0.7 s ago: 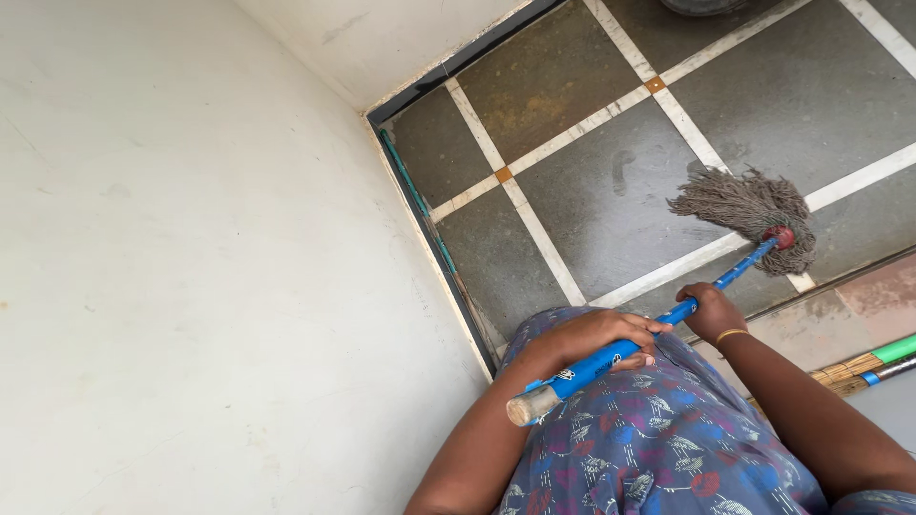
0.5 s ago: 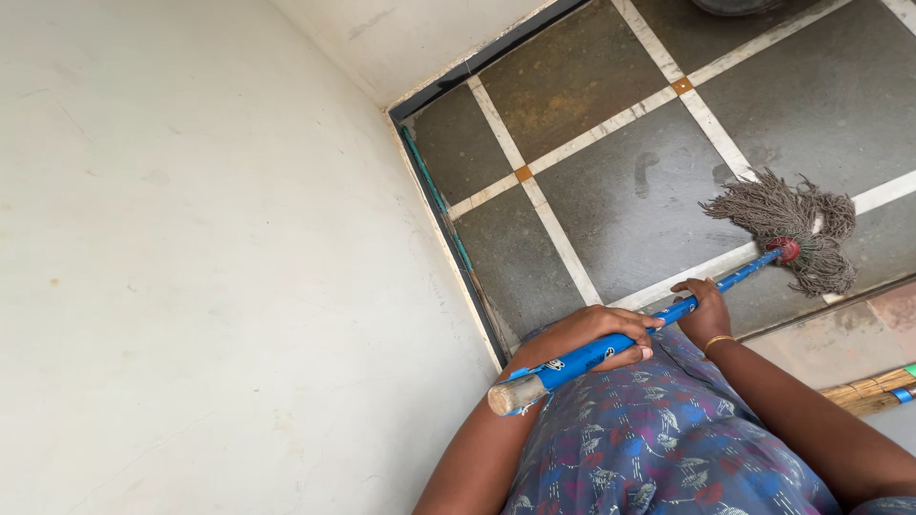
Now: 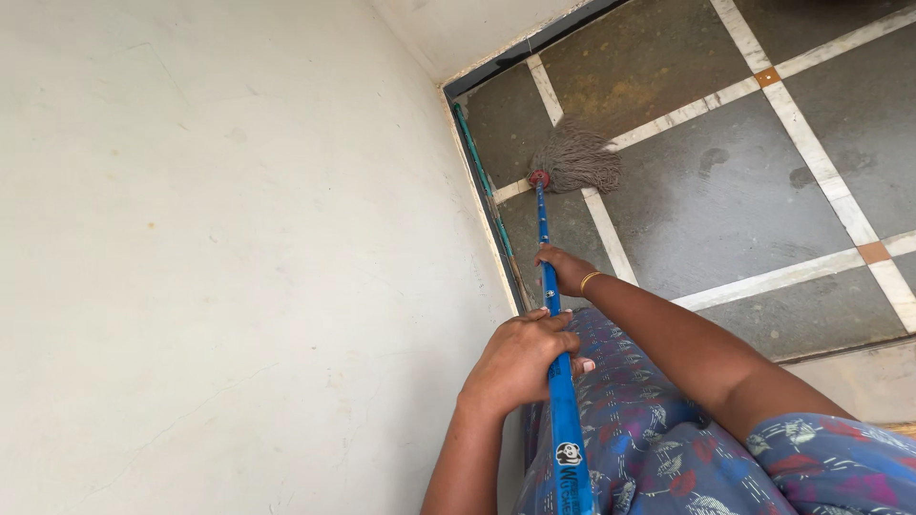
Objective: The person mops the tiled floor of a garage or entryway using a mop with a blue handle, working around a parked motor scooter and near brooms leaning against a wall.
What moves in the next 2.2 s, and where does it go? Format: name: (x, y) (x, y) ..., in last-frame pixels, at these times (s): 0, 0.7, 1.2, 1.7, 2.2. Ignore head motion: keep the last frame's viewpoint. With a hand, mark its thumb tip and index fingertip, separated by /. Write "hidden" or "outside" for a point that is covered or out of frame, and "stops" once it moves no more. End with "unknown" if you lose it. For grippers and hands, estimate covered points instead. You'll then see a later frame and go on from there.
string mop with blue handle: (548, 265) (586, 240) (809, 306) (702, 273) (548, 243)
left hand: (594, 374)/(571, 358) (548, 308)/(537, 310) (736, 345)/(721, 340) (669, 372)/(666, 361) (610, 341)/(601, 320)
right hand: (540, 283)/(536, 265) (576, 258)/(578, 248) (767, 313)/(776, 300) (672, 274)/(685, 266) (568, 302)/(553, 280)

